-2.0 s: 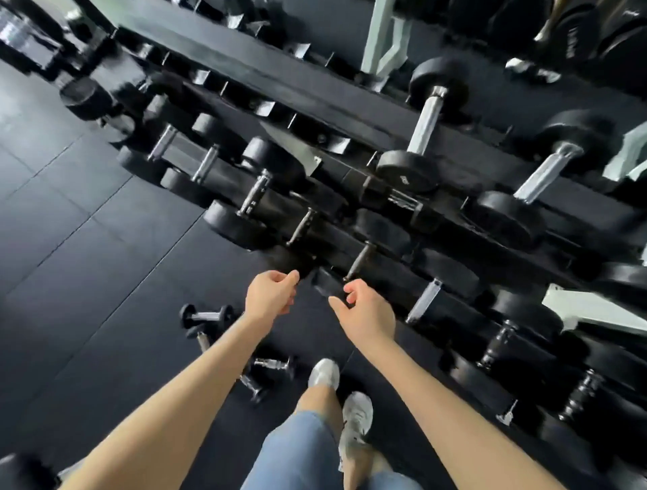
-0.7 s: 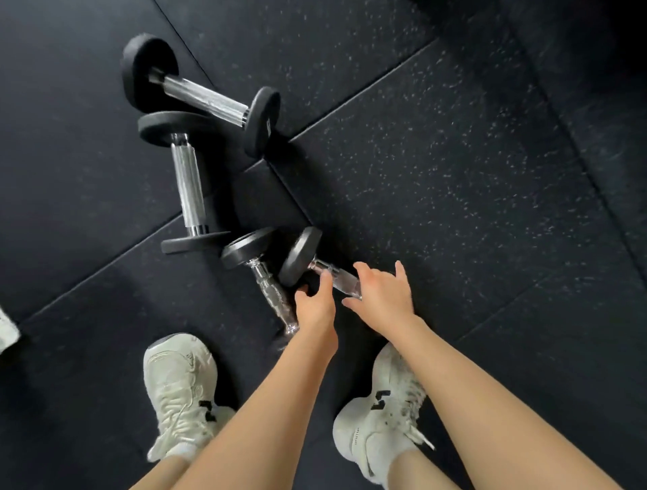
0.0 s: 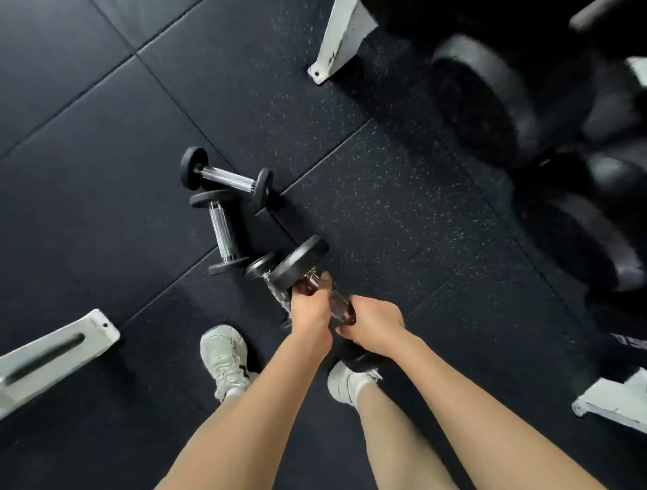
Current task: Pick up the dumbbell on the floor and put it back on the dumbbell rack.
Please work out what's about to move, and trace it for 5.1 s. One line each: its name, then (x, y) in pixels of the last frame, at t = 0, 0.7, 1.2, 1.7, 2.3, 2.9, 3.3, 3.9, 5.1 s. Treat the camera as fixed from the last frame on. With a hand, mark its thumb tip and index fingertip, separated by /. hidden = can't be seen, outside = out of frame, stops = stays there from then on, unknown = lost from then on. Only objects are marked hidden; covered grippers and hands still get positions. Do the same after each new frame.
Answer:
small black dumbbell with contoured chrome handle: (277, 291) (277, 291) (277, 291) (277, 291) (277, 291) (277, 291) (277, 291) (277, 291) (249, 232)

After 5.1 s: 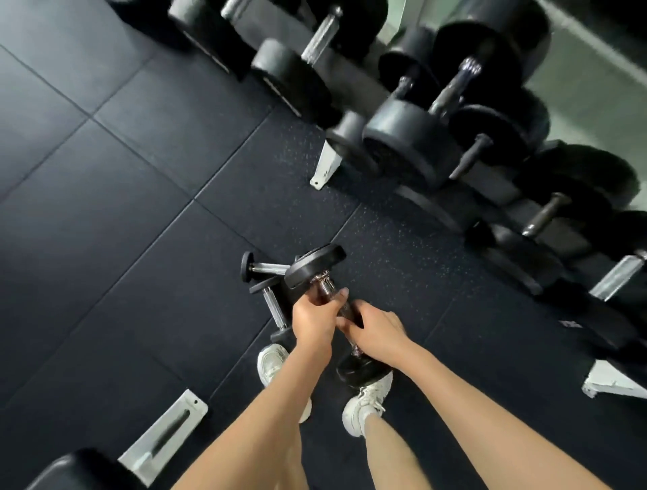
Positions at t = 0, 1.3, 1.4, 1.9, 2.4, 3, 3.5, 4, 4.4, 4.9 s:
small black dumbbell with contoured chrome handle: (339, 311) outside outside outside outside stops
small black dumbbell with straight chrome handle: (275, 308) (275, 308) (275, 308) (275, 308) (275, 308) (275, 308) (275, 308) (273, 305) (268, 299) (211, 213)
left hand: (347, 291)/(338, 290) outside outside outside outside (221, 243)/(224, 256) (255, 289)/(254, 297) (274, 290)/(273, 290) (267, 280)/(266, 278) (220, 173)/(225, 168)
right hand: (336, 316)/(344, 314) outside outside outside outside (256, 248)/(269, 246) (266, 308)/(282, 300) (269, 317)/(276, 313) (260, 307)/(279, 289) (193, 236)/(227, 164)

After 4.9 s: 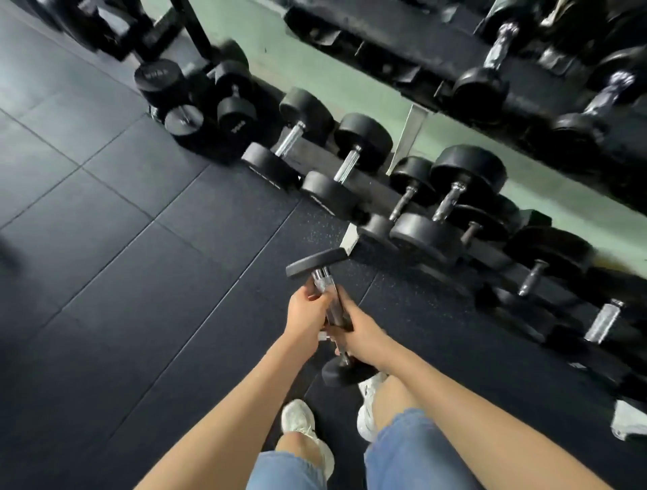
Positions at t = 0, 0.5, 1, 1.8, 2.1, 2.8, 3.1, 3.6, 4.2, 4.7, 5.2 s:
small black dumbbell with straight chrome handle: (333, 311) (395, 141) (423, 31) (410, 28) (415, 3) hidden hidden hidden hidden hidden (412, 15)
small black dumbbell with straight chrome handle: (310, 333) (310, 333) (310, 333) (310, 333) (310, 333) (310, 333) (310, 333) (310, 333) (311, 328) (315, 278) (321, 82)
left hand: (333, 286)/(335, 283) (406, 104)/(410, 97) outside/(441, 2) outside/(426, 5) outside (390, 238)/(393, 240) (342, 296)/(345, 293) (324, 330)/(320, 327) (323, 329)/(323, 331) (326, 279)/(328, 276) (334, 70)/(329, 63)
right hand: (320, 325)/(331, 278) (380, 149)/(396, 111) (415, 28)/(433, 3) (399, 8)/(423, 5) (429, 4)/(445, 14) (369, 275)/(372, 286) (328, 335)/(327, 343) (309, 332)/(307, 340) (303, 324)/(302, 328) (299, 274)/(296, 286) (307, 94)/(310, 103)

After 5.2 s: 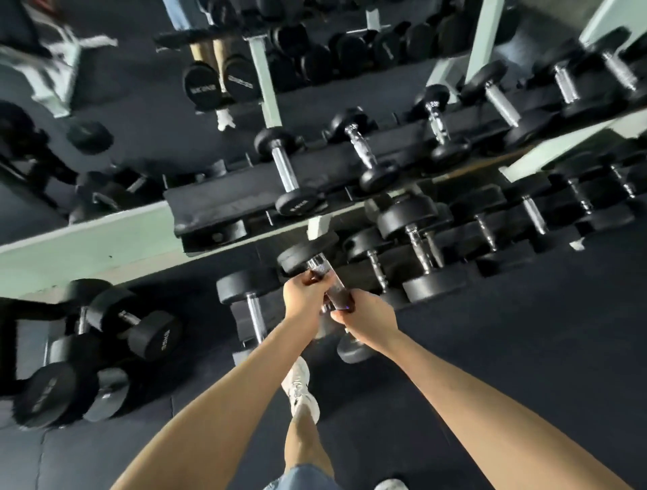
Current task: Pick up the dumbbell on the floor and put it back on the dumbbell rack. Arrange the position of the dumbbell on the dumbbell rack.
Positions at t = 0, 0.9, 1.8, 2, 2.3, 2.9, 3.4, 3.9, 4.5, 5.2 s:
small black dumbbell with straight chrome handle: (332, 291) (200, 191) (199, 198) (197, 198) stops
left hand: (335, 276)/(334, 279) (195, 175)/(195, 178) (198, 175)/(196, 179) (188, 178)/(189, 184) (220, 145)/(224, 147) (357, 130)/(353, 139) (364, 134)/(362, 142) (360, 127)/(355, 132) (441, 126)/(440, 136) (438, 131)/(441, 144)
right hand: (335, 311)/(341, 313) (194, 199)/(204, 205) (188, 199)/(200, 208) (206, 185)/(218, 188) (281, 162)/(286, 166) (363, 149)/(368, 158) (364, 156)/(366, 164) (413, 124)/(414, 126) (423, 114)/(421, 126) (420, 117)/(418, 128)

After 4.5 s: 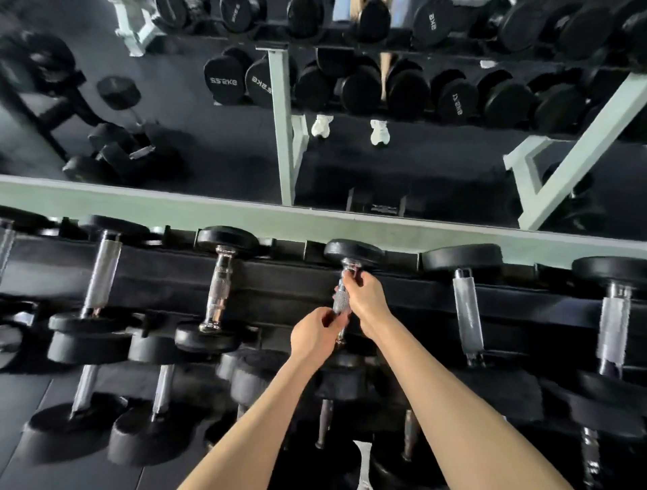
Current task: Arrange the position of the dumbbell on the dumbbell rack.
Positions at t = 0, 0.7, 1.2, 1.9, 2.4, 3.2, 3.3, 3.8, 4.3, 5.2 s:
black dumbbell with straight chrome handle: (614, 328) (614, 328) (614, 328) (614, 328) (614, 328) (614, 328) (614, 328) (616, 328) (595, 323) (604, 328)
left hand: (345, 308)/(341, 321) (344, 309)/(335, 333) (337, 305)/(338, 308) (476, 285)/(450, 271) (478, 286)/(454, 277) (479, 291)/(452, 277) (494, 302)/(473, 294) (621, 351)/(602, 361) (600, 345)/(598, 364) outside
right hand: (340, 271)/(341, 279) (339, 270)/(336, 280) (414, 311)/(408, 307) (456, 326)/(461, 346) (461, 324)/(462, 341) (519, 323)/(508, 327) (575, 333)/(563, 334) (625, 313)/(608, 319) (591, 296)/(580, 306) outside

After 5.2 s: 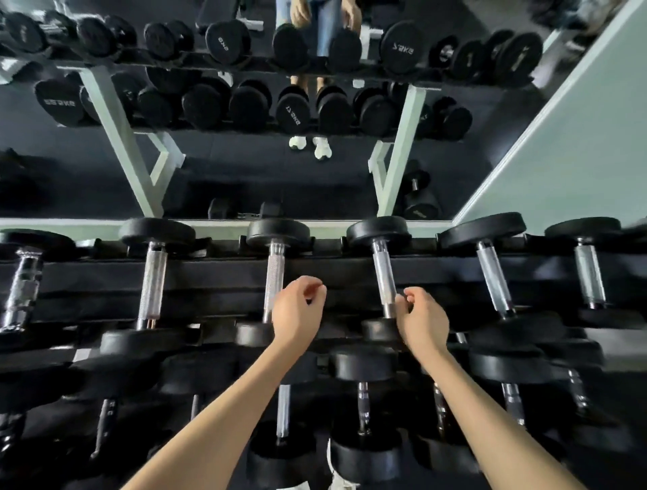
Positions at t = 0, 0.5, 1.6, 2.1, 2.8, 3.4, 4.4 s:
left hand: (321, 284)/(321, 282) (393, 259)/(370, 247) (479, 261)/(465, 268) (498, 252)/(497, 254) (502, 255)/(498, 256) (532, 279)/(533, 280) (608, 268)/(588, 283)
right hand: (400, 296)/(406, 295) (378, 291)/(385, 310) (492, 283)/(502, 297) (489, 289)/(491, 300) (488, 289)/(488, 299) (566, 293)/(551, 284) (600, 246)/(583, 256)

